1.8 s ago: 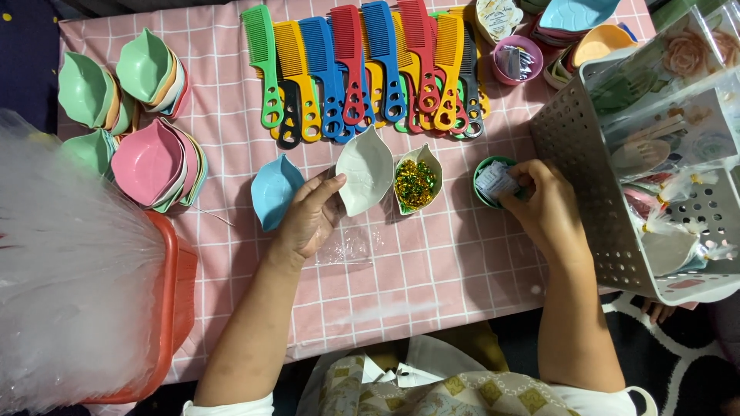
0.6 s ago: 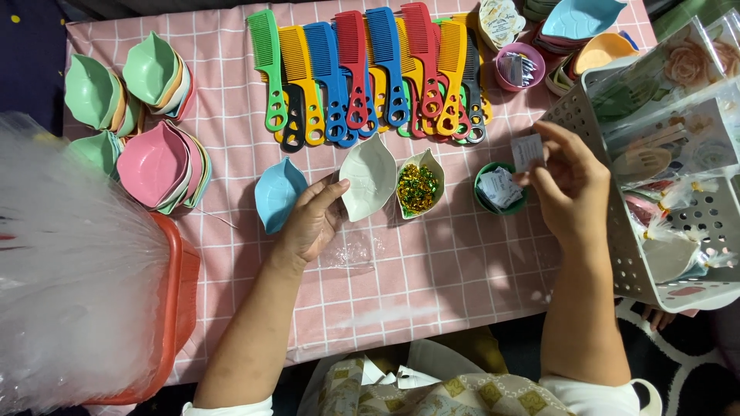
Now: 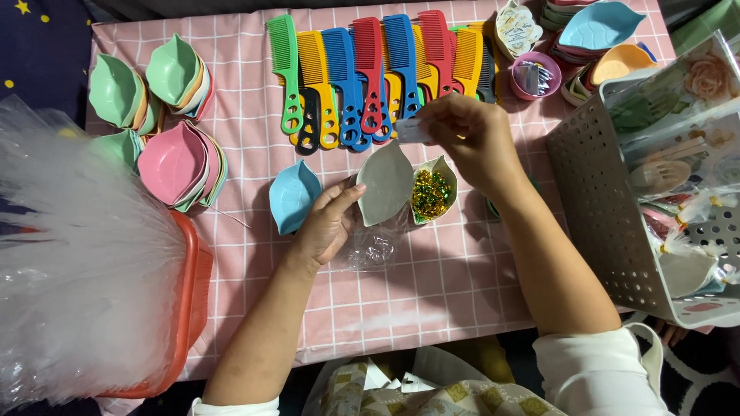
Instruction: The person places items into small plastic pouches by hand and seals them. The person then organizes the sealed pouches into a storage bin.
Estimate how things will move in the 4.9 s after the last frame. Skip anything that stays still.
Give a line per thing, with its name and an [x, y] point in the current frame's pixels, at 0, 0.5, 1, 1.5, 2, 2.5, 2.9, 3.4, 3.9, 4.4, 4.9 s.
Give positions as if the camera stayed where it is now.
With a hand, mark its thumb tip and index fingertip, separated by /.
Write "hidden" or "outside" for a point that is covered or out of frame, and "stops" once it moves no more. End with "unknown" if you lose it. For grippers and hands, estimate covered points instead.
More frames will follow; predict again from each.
white leaf dish in clear plastic pouch: [384, 188] [382, 187] [386, 206] [397, 201] [420, 141] [440, 127] [447, 137] [430, 150] [434, 150] [431, 135] [421, 158]
small white paper label: [413, 131] [383, 165] [389, 207] [390, 204] [409, 167] [438, 157] [442, 166] [423, 174] [429, 173] [422, 178] [416, 182]
left hand: [362, 184]/[369, 179] [362, 181]/[364, 179] [368, 181]/[375, 174] [370, 151]/[403, 115] [381, 67]/[418, 40] [388, 69]/[405, 57] [401, 75]/[409, 67] [400, 86]/[397, 88] [415, 103]/[412, 80] [401, 92]/[406, 87] [398, 90]/[399, 84]
right hand: [430, 126]/[418, 112] [400, 149]/[392, 146] [394, 171]/[393, 166] [419, 152]/[419, 143] [477, 62]/[462, 69] [481, 50]/[479, 53] [451, 82]/[470, 37] [436, 96]/[461, 79] [442, 89]/[465, 56] [431, 95]/[470, 1] [402, 88]/[399, 82]

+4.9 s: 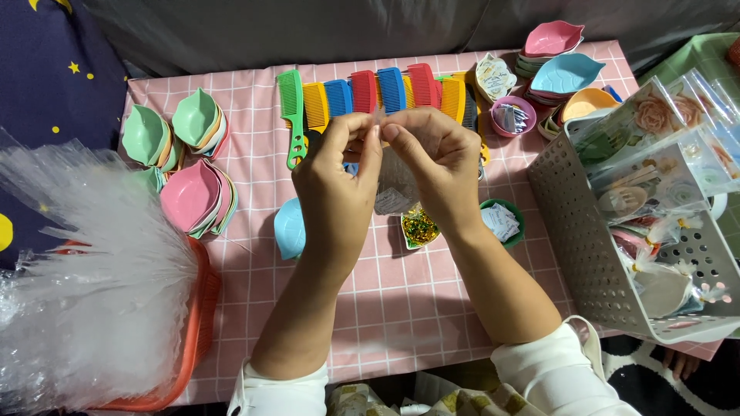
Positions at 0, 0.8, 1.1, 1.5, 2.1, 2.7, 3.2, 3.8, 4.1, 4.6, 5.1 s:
white leaf dish in clear plastic pouch: [394, 181] [392, 170] [393, 182] [395, 178] [389, 176] [398, 164] [397, 155] [395, 187] [401, 192] [357, 174] [367, 178]
small white paper label: [391, 201] hidden hidden hidden hidden hidden hidden hidden hidden [371, 203] [373, 208]
left hand: [373, 127]/[374, 123] [375, 130]/[374, 126] [377, 131]/[376, 132] [391, 142]/[389, 135] [371, 139]/[367, 141] [393, 143]/[393, 142] [381, 146]/[400, 124] [406, 150]/[435, 130] [413, 144]/[435, 147] [321, 106]/[351, 119] [341, 108]/[372, 127]
right hand: [376, 126]/[374, 121] [390, 129]/[388, 116] [391, 134]/[386, 132] [403, 132]/[389, 137] [386, 144]/[390, 139] [399, 135]/[401, 127] [394, 140]/[404, 124] [410, 135]/[415, 134] [421, 122]/[420, 125] [470, 68]/[466, 76] [418, 215]/[416, 205]

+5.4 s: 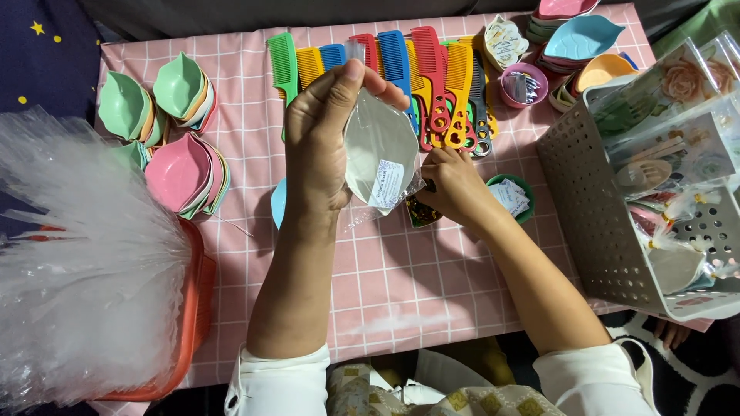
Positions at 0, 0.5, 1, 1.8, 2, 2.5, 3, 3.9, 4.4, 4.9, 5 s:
white leaf dish in clear plastic pouch: [380, 150] [396, 160] [413, 193] [418, 181] [416, 185] [381, 194] [391, 209] [397, 202] [391, 190] [408, 195] [413, 200]
small white paper label: [386, 184] [397, 192] [405, 212] hidden hidden hidden [393, 218] hidden hidden hidden hidden
gold twist tie: hidden [446, 175] [458, 170] [421, 173] [418, 178] [422, 164] [391, 177] [399, 175] [402, 167] [414, 177] [416, 177]
left hand: [356, 67]/[386, 92] [388, 81]/[415, 109] [438, 126]/[450, 154] [420, 180]/[417, 189] [420, 185]/[417, 193] [389, 168]/[393, 179] [387, 172]/[384, 199] [388, 175]/[401, 168] [397, 178]/[404, 170] [404, 182]/[414, 176] [404, 181]/[416, 176]
right hand: [416, 198]/[422, 183] [444, 181]/[445, 185] [460, 169]/[457, 177] [425, 162]/[421, 177] [424, 173]/[423, 186] [433, 171]/[435, 167] [394, 191]/[399, 188] [399, 184]/[400, 177] [409, 176]/[406, 175] [415, 171]/[410, 172] [415, 173]/[410, 173]

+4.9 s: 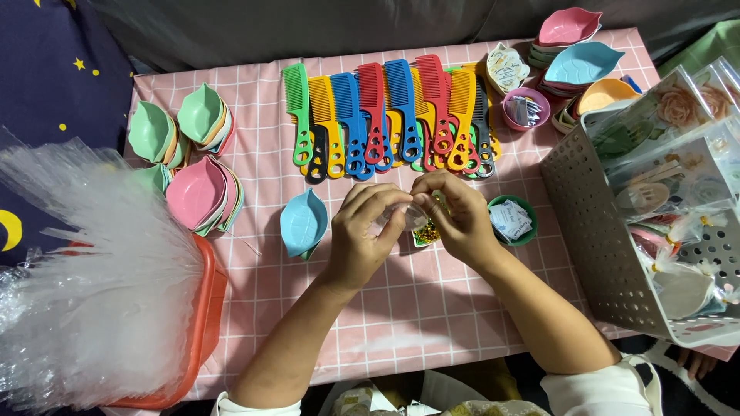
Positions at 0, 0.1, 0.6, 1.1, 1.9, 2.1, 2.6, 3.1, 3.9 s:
white leaf dish in clear plastic pouch: [407, 217] [412, 222] [401, 233] [403, 234] [403, 229] [405, 228] [405, 229] [396, 231] [400, 237]
gold twist tie: [413, 200] [414, 200] [407, 199] [398, 195] [394, 197] [397, 200] [398, 203] [391, 197] [407, 202]
left hand: [403, 204]/[412, 200] [403, 204]/[414, 200] [403, 199]/[401, 191] [396, 193]/[396, 188] [386, 188]/[389, 186] [391, 190]/[395, 188] [393, 190]/[398, 188] [382, 187]/[378, 179] [411, 207]/[410, 204]
right hand: [414, 194]/[410, 196] [414, 196]/[410, 196] [406, 202]/[401, 194] [402, 203]/[391, 190] [400, 205]/[402, 193] [397, 209]/[402, 197] [399, 207]/[400, 201] [401, 201]/[400, 197] [411, 198]/[409, 197]

